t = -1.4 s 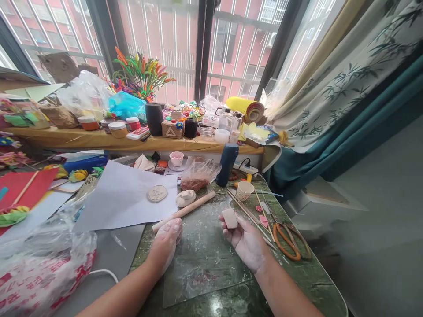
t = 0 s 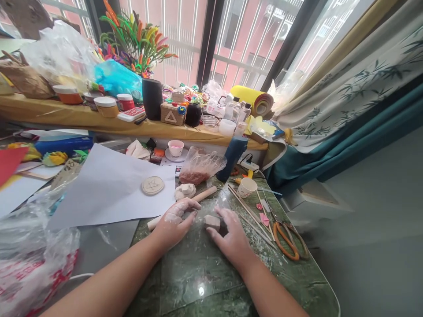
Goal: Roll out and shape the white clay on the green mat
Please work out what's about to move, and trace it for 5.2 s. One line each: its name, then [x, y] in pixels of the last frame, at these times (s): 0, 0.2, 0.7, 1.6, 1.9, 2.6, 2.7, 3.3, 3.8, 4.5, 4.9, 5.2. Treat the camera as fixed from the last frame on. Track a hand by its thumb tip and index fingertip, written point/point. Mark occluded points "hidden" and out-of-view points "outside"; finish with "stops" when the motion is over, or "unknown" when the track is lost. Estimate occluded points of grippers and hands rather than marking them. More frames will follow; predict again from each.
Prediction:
small white clay block: [212, 222] [211, 224] [218, 217] [213, 224] [210, 226] [210, 230] [211, 227] [208, 233] [210, 227] [209, 227] [212, 224] [211, 222]
left hand: [196, 214]/[201, 211] [201, 220]/[204, 212] [206, 227]/[208, 216] [201, 219]/[204, 215] [202, 219]/[205, 216] [201, 220]/[205, 216] [201, 220]/[204, 216] [201, 219]/[204, 216] [200, 215]/[204, 213] [206, 234]/[208, 218] [201, 224]/[204, 211] [196, 216]/[202, 211]
right hand: [210, 229]/[213, 210] [210, 232]/[208, 217] [216, 224]/[218, 210] [212, 229]/[211, 217] [215, 231]/[209, 220] [209, 236]/[206, 222] [213, 232]/[210, 219] [207, 238]/[203, 222] [212, 232]/[207, 219] [207, 240]/[209, 214] [217, 229]/[214, 218] [213, 230]/[210, 220]

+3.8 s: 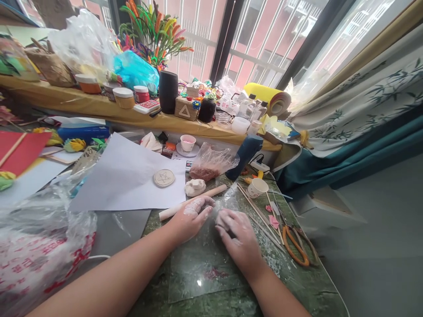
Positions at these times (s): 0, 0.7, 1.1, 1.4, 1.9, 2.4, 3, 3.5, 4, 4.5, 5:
small white clay block: [221, 222] [220, 221] [223, 218] [221, 217] [225, 216] [221, 218] [218, 218] [221, 217] [228, 212] [221, 221] [222, 222]
left hand: [211, 209]/[215, 207] [216, 228]/[218, 212] [211, 217]/[215, 205] [206, 210]/[213, 205] [206, 209]/[213, 207] [216, 234]/[223, 208] [213, 231]/[223, 205] [210, 212]/[215, 203] [211, 212]/[215, 204] [218, 224]/[222, 208] [215, 227]/[224, 213]
right hand: [222, 227]/[218, 213] [217, 234]/[221, 209] [228, 224]/[225, 213] [224, 225]/[221, 214] [224, 224]/[223, 218] [222, 223]/[224, 210] [222, 228]/[224, 211] [222, 223]/[222, 208] [224, 223]/[230, 202] [229, 218]/[230, 203] [236, 214]/[232, 206]

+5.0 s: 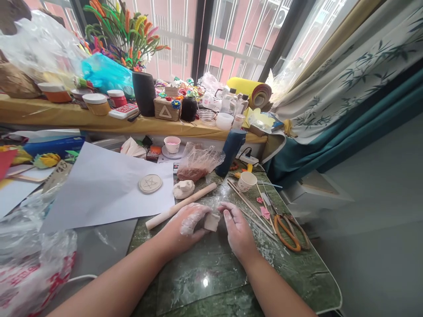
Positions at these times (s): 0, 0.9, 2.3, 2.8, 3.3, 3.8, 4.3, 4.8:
small white clay block: [211, 222] [219, 207] [214, 210] [211, 214] [214, 212] [213, 215] [211, 231] [215, 214]
left hand: [205, 229]/[213, 213] [201, 215]/[205, 204] [203, 216]/[208, 205] [203, 214]/[208, 203] [201, 213]/[205, 202] stops
right hand: [225, 212]/[221, 204] [219, 218]/[216, 205] [215, 217]/[218, 200] [207, 220]/[207, 201] [210, 216]/[212, 197] [209, 219]/[212, 201] [205, 250]/[204, 221] [217, 221]/[215, 205]

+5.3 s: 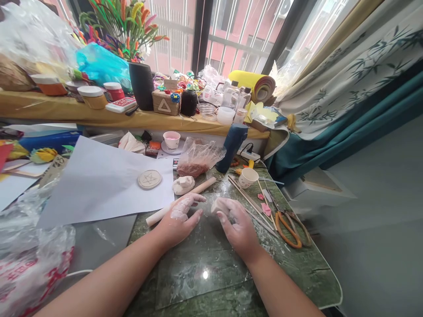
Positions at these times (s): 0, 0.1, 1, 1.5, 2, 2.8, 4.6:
small white clay block: [219, 207] [214, 209] [214, 211] [213, 213] [212, 213] [209, 210] [195, 192]
left hand: [202, 210]/[206, 201] [202, 210]/[206, 201] [202, 210]/[206, 201] [203, 210]/[206, 201] [205, 215]/[208, 201] [207, 219]/[211, 205] [197, 199]/[194, 187]
right hand: [218, 214]/[215, 200] [215, 217]/[212, 201] [214, 215]/[215, 199] [213, 216]/[213, 198] [210, 220]/[209, 203] [268, 204]/[264, 199] [190, 248]/[194, 215]

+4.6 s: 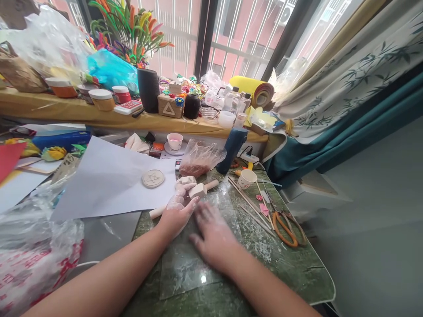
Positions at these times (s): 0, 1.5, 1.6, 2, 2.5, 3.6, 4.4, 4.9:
small white clay block: [197, 191] [189, 186] [188, 185] [189, 185] [192, 185] [208, 203] [210, 211] [216, 208]
left hand: [199, 198]/[196, 187] [190, 191]/[188, 181] [189, 190]/[186, 180] [191, 191]/[187, 180] [195, 190]/[189, 180] [206, 213]/[208, 196] [196, 195]/[197, 193] [196, 195]/[197, 195]
right hand: [192, 244]/[195, 214] [232, 191]/[230, 194] [205, 227]/[203, 210] [188, 251]/[187, 219] [201, 253]/[200, 219] [220, 210]/[219, 197] [209, 216]/[209, 200] [213, 213]/[210, 202]

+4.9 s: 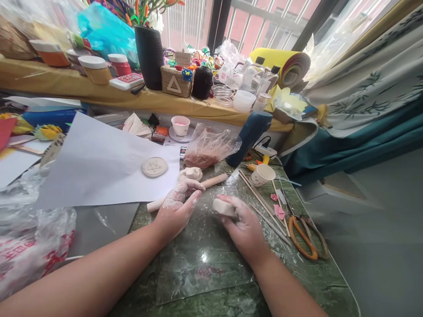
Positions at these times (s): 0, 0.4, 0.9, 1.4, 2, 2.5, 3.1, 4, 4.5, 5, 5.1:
small white clay block: [223, 207] [219, 207] [215, 207] [219, 209] [216, 209] [215, 209] [216, 208] [211, 207] [217, 210] [225, 203] [225, 203]
left hand: [201, 191]/[202, 191] [199, 191]/[201, 191] [200, 193]/[202, 192] [213, 216]/[215, 197] [201, 194]/[204, 187] [201, 196]/[205, 192] [213, 215]/[213, 200] [204, 200]/[207, 192] [213, 214]/[216, 202] [206, 200]/[209, 192] [206, 200]/[209, 193]
right hand: [219, 213]/[217, 200] [222, 215]/[222, 199] [217, 213]/[219, 197] [222, 220]/[222, 200] [218, 215]/[221, 199] [214, 217]/[217, 196] [216, 224]/[224, 196] [217, 215]/[217, 202] [214, 221]/[220, 195] [224, 210]/[227, 193] [224, 211]/[226, 193]

